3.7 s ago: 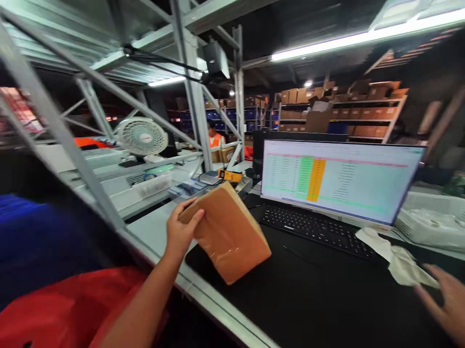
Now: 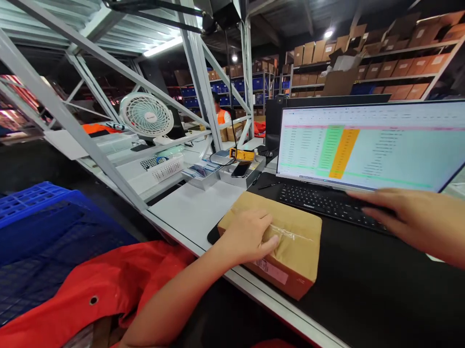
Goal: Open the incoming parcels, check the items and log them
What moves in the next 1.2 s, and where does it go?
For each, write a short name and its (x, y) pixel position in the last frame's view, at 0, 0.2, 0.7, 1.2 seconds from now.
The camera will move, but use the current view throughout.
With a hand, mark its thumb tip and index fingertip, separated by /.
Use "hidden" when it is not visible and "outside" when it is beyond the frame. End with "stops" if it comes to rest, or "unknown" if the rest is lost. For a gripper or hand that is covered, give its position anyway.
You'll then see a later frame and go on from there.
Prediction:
slim black box cutter: (356, 202) (295, 194) (293, 199) (295, 198)
left hand: (273, 235)/(269, 230) (279, 219)/(268, 229) (275, 231)/(256, 234) (247, 304)/(249, 275)
right hand: (360, 212)/(347, 197) (297, 213)/(301, 190) (291, 217)/(290, 205) (297, 213)/(294, 201)

